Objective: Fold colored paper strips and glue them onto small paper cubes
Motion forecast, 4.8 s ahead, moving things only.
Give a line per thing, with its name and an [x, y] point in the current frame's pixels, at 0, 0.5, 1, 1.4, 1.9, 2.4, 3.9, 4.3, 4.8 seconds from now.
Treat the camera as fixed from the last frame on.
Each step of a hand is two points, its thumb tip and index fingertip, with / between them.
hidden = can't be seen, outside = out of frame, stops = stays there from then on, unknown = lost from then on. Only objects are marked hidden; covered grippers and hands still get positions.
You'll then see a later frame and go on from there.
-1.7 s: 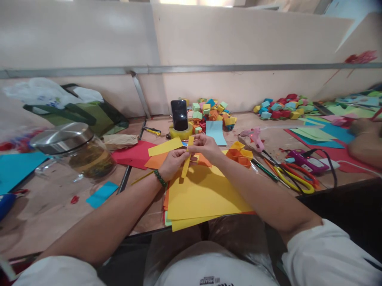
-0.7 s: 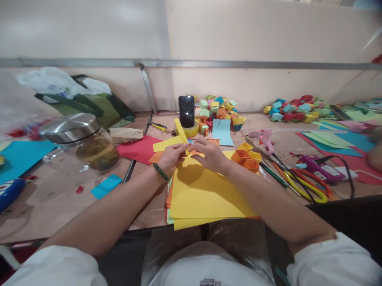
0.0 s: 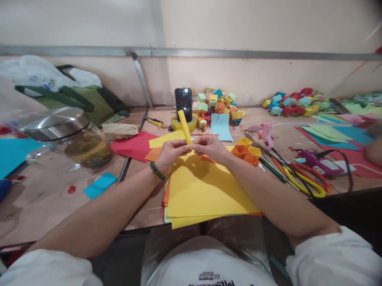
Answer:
yellow paper strip: [186, 130] [186, 133] [190, 132] [205, 128] [201, 131] [202, 135] [187, 163] [187, 165] [184, 158]
left hand: [195, 146]/[191, 145] [196, 146]/[193, 141] [195, 143]/[189, 150] [197, 146]/[197, 152] [201, 155]/[200, 156] [196, 153]/[196, 155] [198, 147]/[198, 151] [197, 150]/[201, 155] [189, 139]/[195, 145]
right hand: [188, 147]/[195, 147] [190, 151]/[195, 144] [190, 146]/[196, 142] [194, 141]/[197, 142] [191, 147]/[194, 147] [191, 148]/[194, 148] [188, 145]/[193, 147] [189, 145]/[194, 149] [193, 139]/[198, 142]

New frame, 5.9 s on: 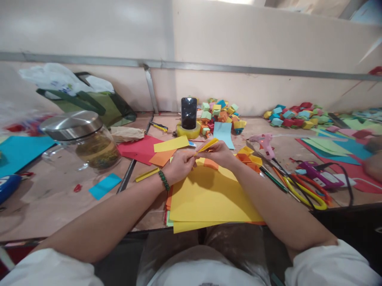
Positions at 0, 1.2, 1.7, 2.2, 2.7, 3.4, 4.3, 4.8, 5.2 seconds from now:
yellow paper strip: [207, 146] [194, 160] [195, 159] [187, 139] [201, 149] [195, 159] [198, 155] [189, 148] [200, 151]
left hand: [195, 160]/[197, 167] [195, 154]/[200, 143] [198, 157]/[196, 136] [196, 145]/[196, 153] [199, 157]/[202, 156] [195, 152]/[197, 154] [194, 151]/[194, 136] [198, 152]/[197, 159] [199, 157]/[203, 154]
right hand: [196, 155]/[197, 154] [194, 151]/[195, 148] [193, 154]/[197, 156] [195, 148]/[198, 151] [196, 153]/[196, 153] [198, 156]/[190, 159] [196, 145]/[201, 150] [190, 156]/[195, 154] [194, 154]/[195, 154]

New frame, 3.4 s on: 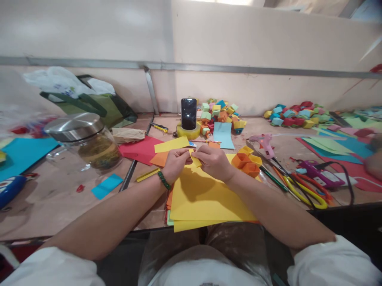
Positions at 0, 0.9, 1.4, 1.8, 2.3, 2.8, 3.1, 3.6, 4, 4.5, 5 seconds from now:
yellow paper strip: [195, 159] [198, 155] [189, 148] [200, 151] [199, 158] [191, 156] [194, 158] [194, 153] [186, 149] [197, 155] [192, 155]
left hand: [195, 152]/[197, 154] [194, 151]/[194, 136] [198, 153]/[197, 159] [199, 157]/[203, 154] [195, 157]/[202, 154] [194, 151]/[197, 149] [196, 153]/[195, 137] [188, 145]/[190, 136] [197, 149]/[198, 155] [192, 157]/[202, 155] [190, 151]/[188, 161]
right hand: [198, 156]/[190, 160] [196, 146]/[200, 151] [190, 156]/[195, 154] [194, 155]/[195, 154] [196, 157]/[195, 159] [198, 156]/[189, 156] [194, 151]/[197, 156] [198, 144]/[202, 148] [191, 151]/[194, 154] [201, 155]/[196, 155] [194, 160]/[193, 166]

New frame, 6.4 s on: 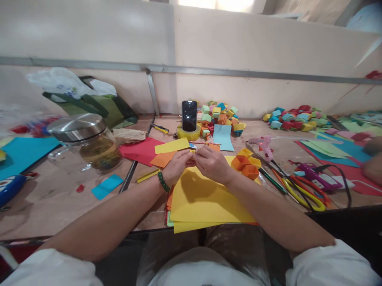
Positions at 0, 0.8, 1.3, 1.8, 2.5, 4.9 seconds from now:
yellow paper strip: [193, 153] [196, 163] [192, 149] [197, 158] [193, 154] [200, 158]
orange paper strip: [161, 160] [161, 160] [161, 160] [161, 160] [161, 160] [179, 150]
left hand: [196, 151]/[194, 157] [203, 158]/[202, 165] [199, 150]/[198, 158] [196, 158]/[193, 167] [195, 153]/[197, 156] [170, 158]/[172, 159]
right hand: [194, 160]/[191, 161] [194, 154]/[198, 157] [196, 147]/[196, 153] [198, 154]/[195, 157] [195, 157]/[190, 158] [192, 167]/[189, 139]

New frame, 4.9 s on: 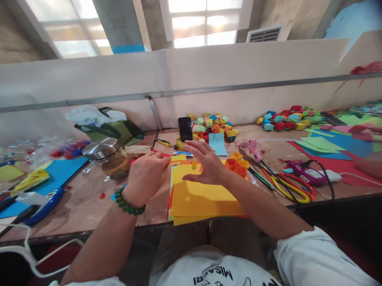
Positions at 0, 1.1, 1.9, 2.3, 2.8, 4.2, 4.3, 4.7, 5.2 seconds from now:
orange paper strip: [175, 159] [201, 184] [201, 183] [201, 184] [201, 186] [205, 189] [204, 188] stops
left hand: [167, 166]/[170, 166] [187, 188]/[185, 198] [187, 187]/[183, 195] [187, 188]/[184, 194] [194, 195]/[200, 192] [193, 198]/[196, 201] [194, 199]/[196, 202] [192, 196]/[192, 201] [191, 195]/[192, 198]
right hand: [183, 171]/[179, 150] [217, 186]/[220, 192] [214, 182]/[223, 190] [213, 181]/[223, 190] [210, 192]/[209, 193] [218, 195]/[215, 198] [218, 197]/[215, 198] [220, 191]/[221, 196] [220, 191]/[222, 196]

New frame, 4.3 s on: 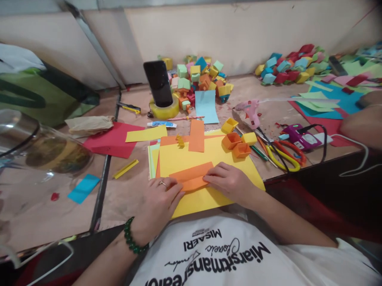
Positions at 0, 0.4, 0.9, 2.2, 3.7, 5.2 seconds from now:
left hand: [180, 188]/[182, 189] [177, 184]/[178, 188] [176, 182]/[178, 184] [169, 184]/[170, 168] [180, 184]/[183, 188] [173, 178]/[177, 172]
right hand: [209, 181]/[204, 181] [210, 174]/[212, 178] [211, 172]/[212, 177] [218, 180]/[211, 183] [205, 181]/[200, 181] [204, 168]/[207, 173]

